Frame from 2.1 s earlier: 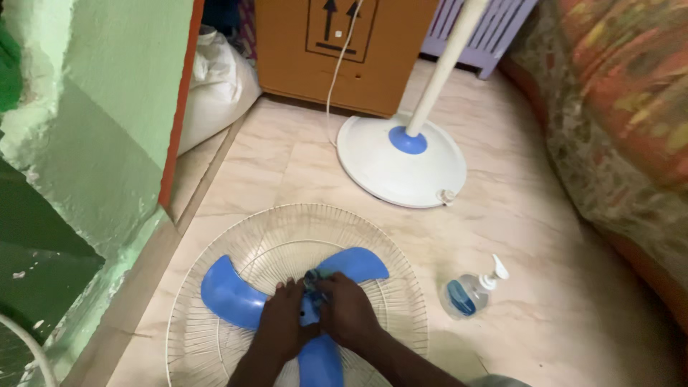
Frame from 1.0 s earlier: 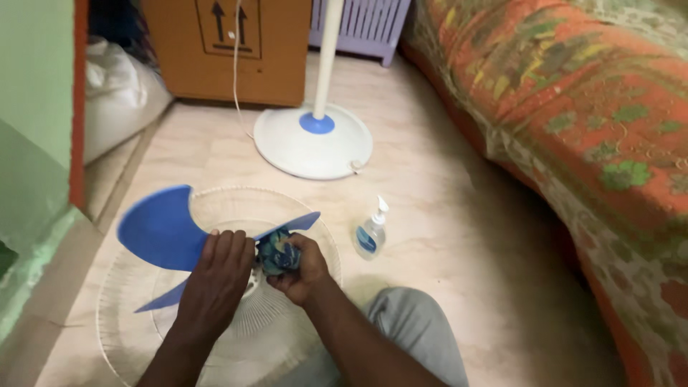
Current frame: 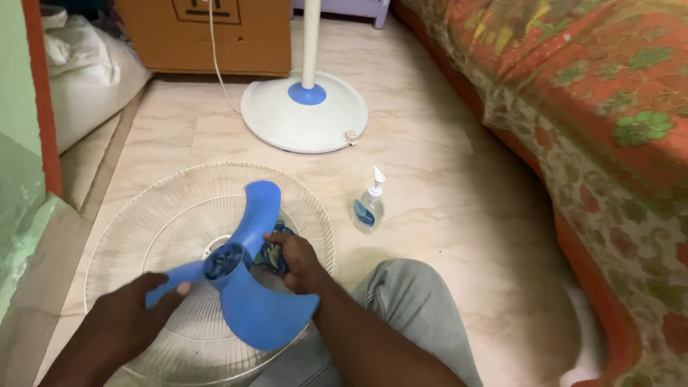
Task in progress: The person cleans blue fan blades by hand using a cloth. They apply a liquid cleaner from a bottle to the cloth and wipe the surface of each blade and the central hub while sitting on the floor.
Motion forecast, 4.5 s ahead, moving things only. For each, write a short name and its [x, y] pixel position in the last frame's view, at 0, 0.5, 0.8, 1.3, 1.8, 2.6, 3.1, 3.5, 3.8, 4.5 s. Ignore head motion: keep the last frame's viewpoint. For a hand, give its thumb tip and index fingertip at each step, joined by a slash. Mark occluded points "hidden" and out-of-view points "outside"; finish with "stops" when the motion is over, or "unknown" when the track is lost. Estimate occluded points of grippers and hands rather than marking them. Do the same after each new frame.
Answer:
blue three-blade fan propeller: [228, 267] [224, 244] [215, 257] [203, 258] stops
dark blue-green patterned cloth: [274, 252] [280, 251] [246, 222] [248, 220] [227, 217] [255, 212] [264, 204] [264, 205] [214, 237] [223, 231]
left hand: [188, 294]/[167, 287] [235, 267]/[203, 231] [238, 268]/[214, 230] [223, 271]/[214, 236] [225, 270]/[215, 235] [222, 273]/[211, 239] stops
right hand: [266, 236]/[260, 242] [276, 239]/[281, 249] [244, 240]/[238, 220] [243, 245]/[232, 232] [235, 252]/[224, 235] [262, 232]/[263, 226] [265, 234]/[266, 224] [264, 231]/[261, 227] [242, 254]/[227, 243] [242, 255]/[235, 244]

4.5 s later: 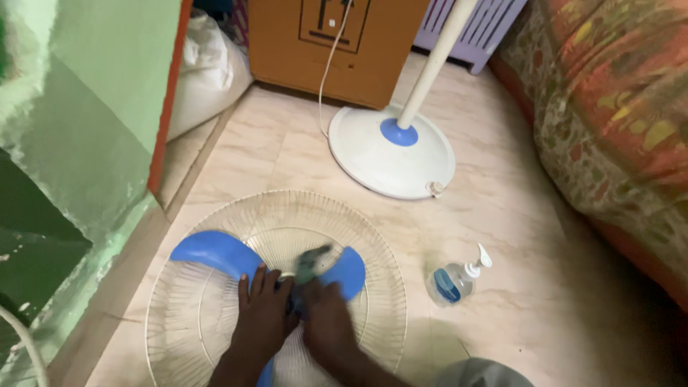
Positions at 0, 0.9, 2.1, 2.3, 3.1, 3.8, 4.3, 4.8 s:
dark blue-green patterned cloth: [306, 268] [308, 265] [347, 246] [302, 270] [305, 271] [353, 249] [354, 252] [340, 254]
right hand: [322, 300]/[315, 286] [327, 299]/[323, 286] [345, 275]/[344, 268] [317, 314]/[305, 294] [330, 293]/[325, 278] [356, 274]/[351, 267] [354, 289]/[353, 281] [351, 279]/[349, 268]

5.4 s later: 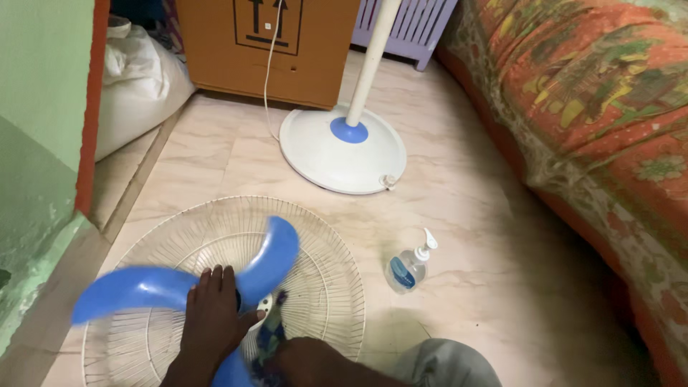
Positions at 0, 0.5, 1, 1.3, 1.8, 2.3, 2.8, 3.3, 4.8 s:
blue three-blade fan propeller: [222, 298] [231, 293] [230, 297] [233, 299] [238, 299] [236, 302] [235, 297] [228, 296] [226, 296]
dark blue-green patterned cloth: [271, 334] [254, 272] [249, 272] [277, 251] [273, 259] [251, 277] [252, 277] [253, 271] [293, 243]
left hand: [262, 314]/[228, 265] [254, 311]/[242, 272] [251, 314]/[242, 274] [255, 317]/[247, 279] [258, 315]/[249, 280] [256, 317]/[250, 278] stops
right hand: [286, 379]/[275, 365] [271, 303]/[257, 282] [260, 312]/[250, 287] [273, 286]/[276, 267] [271, 285]/[270, 282] [271, 310]/[262, 293] [276, 319]/[261, 296] [276, 302]/[268, 291] [293, 269]/[291, 261]

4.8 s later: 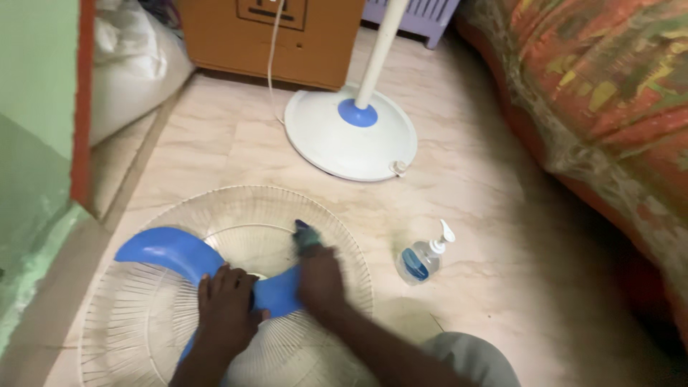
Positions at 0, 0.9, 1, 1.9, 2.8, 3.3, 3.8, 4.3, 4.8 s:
blue three-blade fan propeller: [239, 295] [238, 293] [240, 291] [242, 291] [242, 298] [239, 301] [242, 303] [254, 295] [252, 305]
dark blue-green patterned cloth: [306, 240] [304, 244] [269, 260] [276, 255] [271, 265] [269, 272] [282, 261] [307, 296] [294, 320]
left hand: [267, 315]/[257, 275] [264, 314]/[256, 273] [263, 303]/[255, 269] [265, 310]/[256, 271] [264, 314]/[257, 275] [263, 319]/[256, 277] [266, 323]/[259, 285] [262, 330]/[226, 269] [268, 337]/[251, 275]
right hand: [307, 267]/[304, 259] [302, 270]/[305, 262] [272, 314]/[267, 298] [281, 300]/[274, 281] [292, 301]/[287, 291] [287, 315]/[277, 291] [289, 301]/[282, 284] [294, 354]/[303, 335] [294, 330]/[291, 315]

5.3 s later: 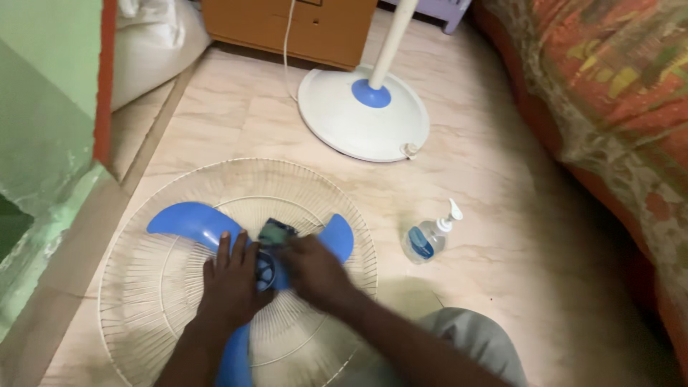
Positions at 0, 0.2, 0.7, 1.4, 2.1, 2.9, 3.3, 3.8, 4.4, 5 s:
blue three-blade fan propeller: [256, 270] [256, 269] [256, 268] [254, 268] [254, 266] [244, 266] [245, 262] [243, 264] [250, 264] [241, 259]
dark blue-green patterned cloth: [276, 236] [319, 215] [333, 212] [270, 246] [323, 213] [296, 294] [294, 226] [286, 221] [271, 231] [308, 219]
left hand: [273, 294]/[254, 240] [273, 295]/[256, 242] [271, 293]/[251, 244] [270, 292]/[252, 239] [270, 290]/[256, 239] [273, 295]/[250, 241] [268, 283]/[255, 235] stops
right hand: [290, 269]/[274, 247] [330, 242]/[325, 228] [337, 240]/[334, 232] [290, 286]/[275, 264] [326, 250]/[327, 235] [300, 293]/[295, 280] [285, 262]/[277, 241] [280, 255]/[273, 247] [279, 265]/[272, 244] [304, 251]/[299, 240]

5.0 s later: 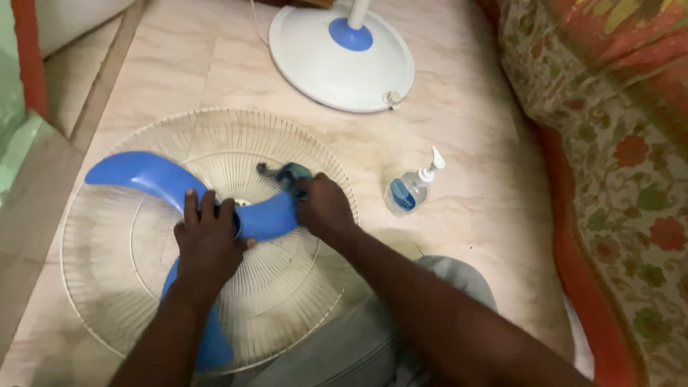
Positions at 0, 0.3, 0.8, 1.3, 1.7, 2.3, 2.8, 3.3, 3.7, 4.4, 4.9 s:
dark blue-green patterned cloth: [290, 177] [253, 206] [261, 194] [288, 184] [261, 193] [307, 175] [289, 181] [296, 175] [280, 191] [292, 212] [254, 191]
left hand: [252, 245]/[230, 203] [253, 245]/[236, 205] [252, 247]/[234, 205] [250, 245]/[228, 202] [248, 248]/[230, 204] [251, 246]/[228, 204] [253, 246]/[229, 205] [256, 246]/[235, 200] [258, 243]/[236, 194] [256, 259]/[216, 192] [258, 234]/[223, 191]
right hand: [288, 211]/[283, 200] [261, 244]/[254, 222] [275, 227]/[270, 210] [296, 209]/[292, 199] [275, 228]/[265, 214] [293, 200]/[297, 199] [295, 207]/[299, 203] [287, 214]/[284, 208] [284, 220]/[287, 211] [299, 205]/[294, 209] [261, 228]/[247, 202]

